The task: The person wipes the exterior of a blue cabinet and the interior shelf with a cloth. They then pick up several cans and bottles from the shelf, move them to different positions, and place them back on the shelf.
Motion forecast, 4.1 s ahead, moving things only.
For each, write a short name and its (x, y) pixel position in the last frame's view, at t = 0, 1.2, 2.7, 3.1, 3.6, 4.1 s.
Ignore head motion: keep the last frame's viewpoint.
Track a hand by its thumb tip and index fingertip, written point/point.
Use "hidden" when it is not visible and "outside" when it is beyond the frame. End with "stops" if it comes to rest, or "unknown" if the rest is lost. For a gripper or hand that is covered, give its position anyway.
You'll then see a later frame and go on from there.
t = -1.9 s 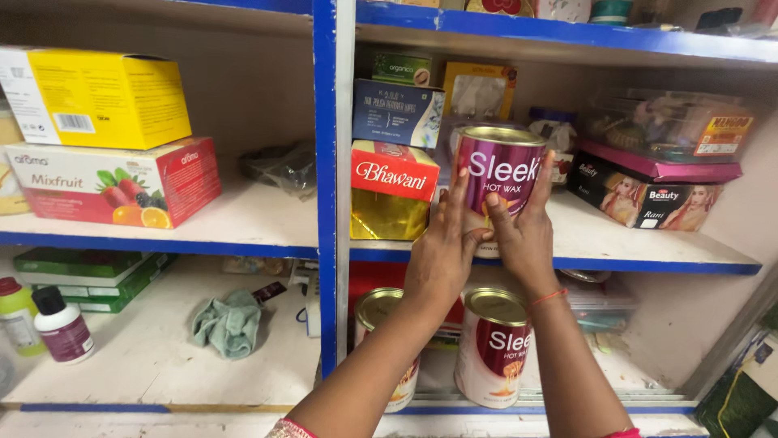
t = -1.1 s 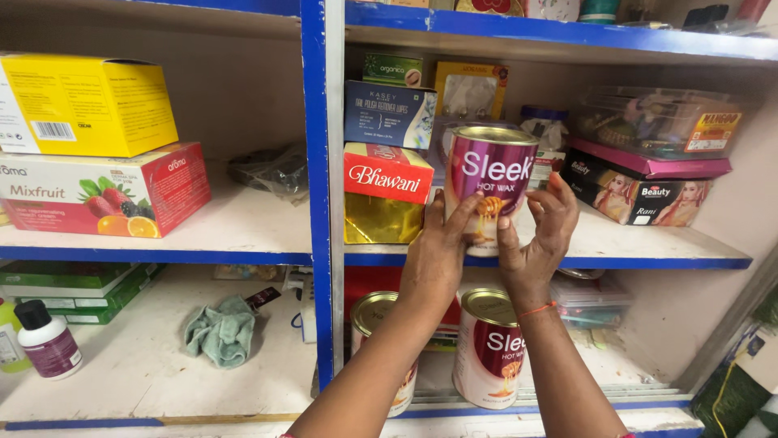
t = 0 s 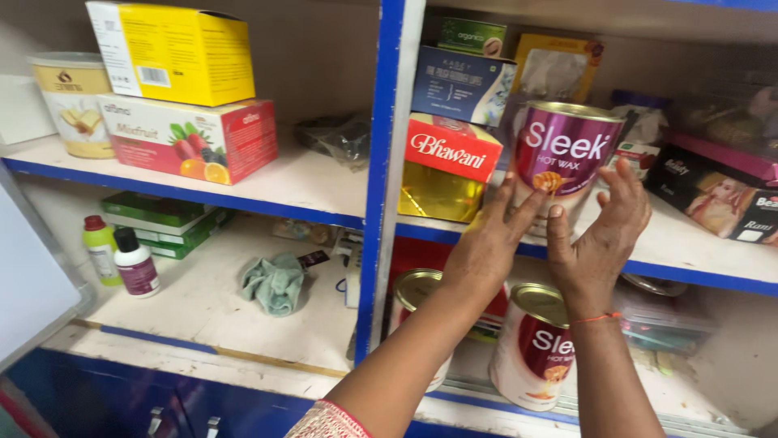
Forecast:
Sleek hot wax can: (559, 168) (450, 216) stops
lime green bottle with red cap: (103, 252) (103, 252) (103, 252) (103, 252) (103, 252) (99, 293)
white and purple bottle with black cap: (136, 264) (136, 264) (136, 264) (136, 264) (158, 307) (187, 303)
left hand: (502, 235)/(535, 192) (403, 361)/(376, 253) (180, 358)/(133, 291) (147, 351)/(75, 306) (144, 343)/(117, 312) (144, 307)/(87, 298)
right hand: (552, 206)/(603, 172) (390, 272)/(451, 228) (148, 304)/(173, 251) (136, 314)/(172, 267) (146, 333)/(180, 285) (176, 325)/(196, 290)

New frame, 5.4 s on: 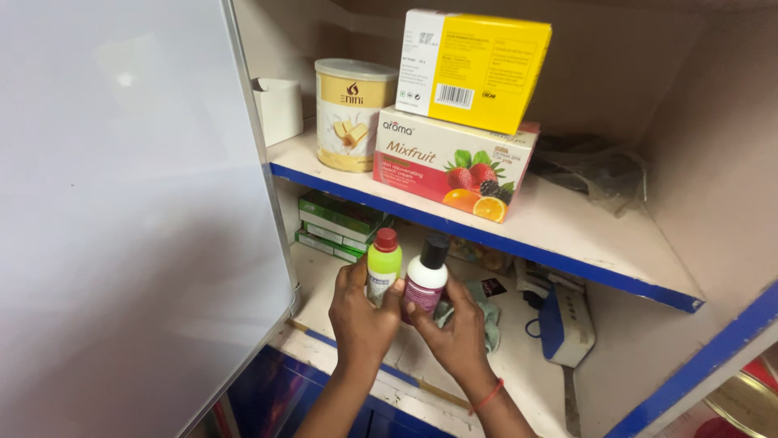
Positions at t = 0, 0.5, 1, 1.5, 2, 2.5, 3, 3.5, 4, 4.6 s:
lime green bottle with red cap: (383, 270) (559, 234) (634, 133) (595, 119) (581, 137) (585, 158) stops
white and purple bottle with black cap: (425, 280) (593, 263) (677, 161) (634, 145) (619, 159) (632, 176) stops
pale green cloth: (484, 322) (484, 322) (484, 322) (484, 322) (484, 322) (484, 322) (476, 298) (483, 305) (475, 315) (459, 331)
left hand: (400, 283)/(371, 254) (549, 260)/(515, 201) (623, 167)/(593, 117) (597, 148)/(573, 120) (547, 182)/(549, 123) (470, 278)/(478, 257) (472, 317)/(446, 268) (456, 326)/(461, 307) (462, 336)/(455, 313) (386, 300)/(375, 283)
right hand: (409, 308)/(433, 264) (563, 283)/(597, 236) (619, 195)/(685, 154) (596, 176)/(655, 139) (581, 199)/(679, 164) (500, 296)/(516, 268) (516, 328)/(570, 305) (558, 328)/(568, 302) (470, 311)/(474, 293) (457, 343)/(459, 324)

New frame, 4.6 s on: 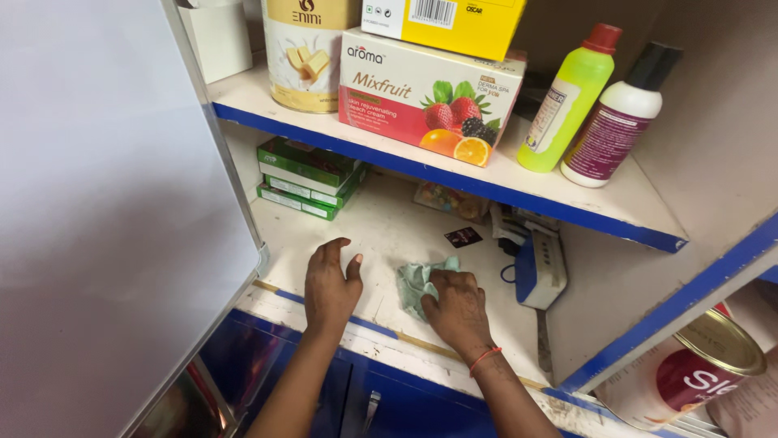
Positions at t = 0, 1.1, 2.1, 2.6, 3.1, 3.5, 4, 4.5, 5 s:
pale green cloth: (425, 286) hidden (459, 298) stops
green box lid: (309, 162) (300, 161) (388, 209) (399, 178) (384, 209) (409, 224) (419, 231) (412, 234) (380, 252)
white box tray: (301, 180) (296, 177) (381, 249) (372, 225) (378, 251) (404, 262) (412, 275) (407, 277) (387, 267)
flat green box: (306, 192) (306, 192) (306, 192) (306, 192) (306, 192) (306, 192) (306, 192) (339, 169) (454, 188)
left hand: (357, 259)/(345, 241) (331, 249)/(316, 230) (342, 243)/(332, 228) (327, 254)/(319, 231) (330, 247)/(327, 235) (369, 232)/(361, 226) (368, 214)/(352, 212) (340, 176)/(346, 185) (416, 238)/(421, 253)
right hand: (429, 299)/(432, 280) (336, 165)/(331, 171) (438, 226)/(438, 235) (449, 181)/(442, 179) (436, 215)/(429, 222) (448, 244)/(438, 230) (447, 255)/(446, 242) (441, 258)/(440, 245) (455, 224)/(453, 229)

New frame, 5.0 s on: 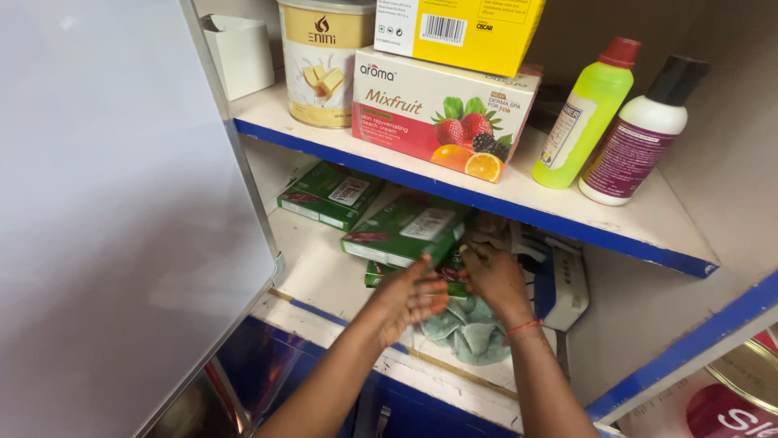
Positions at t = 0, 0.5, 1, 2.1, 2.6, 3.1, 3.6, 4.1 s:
green box lid: (387, 276) (361, 267) (361, 267) (366, 188) (363, 184) (372, 190) (388, 229) (402, 251)
white box tray: (394, 293) (366, 281) (366, 281) (343, 259) (318, 316) (318, 316) (318, 316) hidden
flat green box: (405, 231) (342, 256) (296, 265) (291, 225) (279, 224) (246, 248) hidden (278, 330)
small green sachet: (331, 248) (331, 248) (331, 248) (331, 248) (323, 250) (334, 270) (453, 237) (443, 262)
left hand: (425, 260)/(432, 275) (328, 222)/(314, 218) (327, 240)/(319, 220) (332, 207)/(331, 182) (326, 205)/(323, 176) (331, 210)/(332, 185) (369, 255)/(370, 229) (383, 292)/(394, 268)
right hand: (464, 246)/(465, 250) (396, 267)/(418, 230) (408, 275)/(403, 245) (408, 254)/(426, 208) (368, 229)/(353, 210) (378, 254)/(363, 239) (467, 232)/(478, 222) (452, 250)/(455, 274)

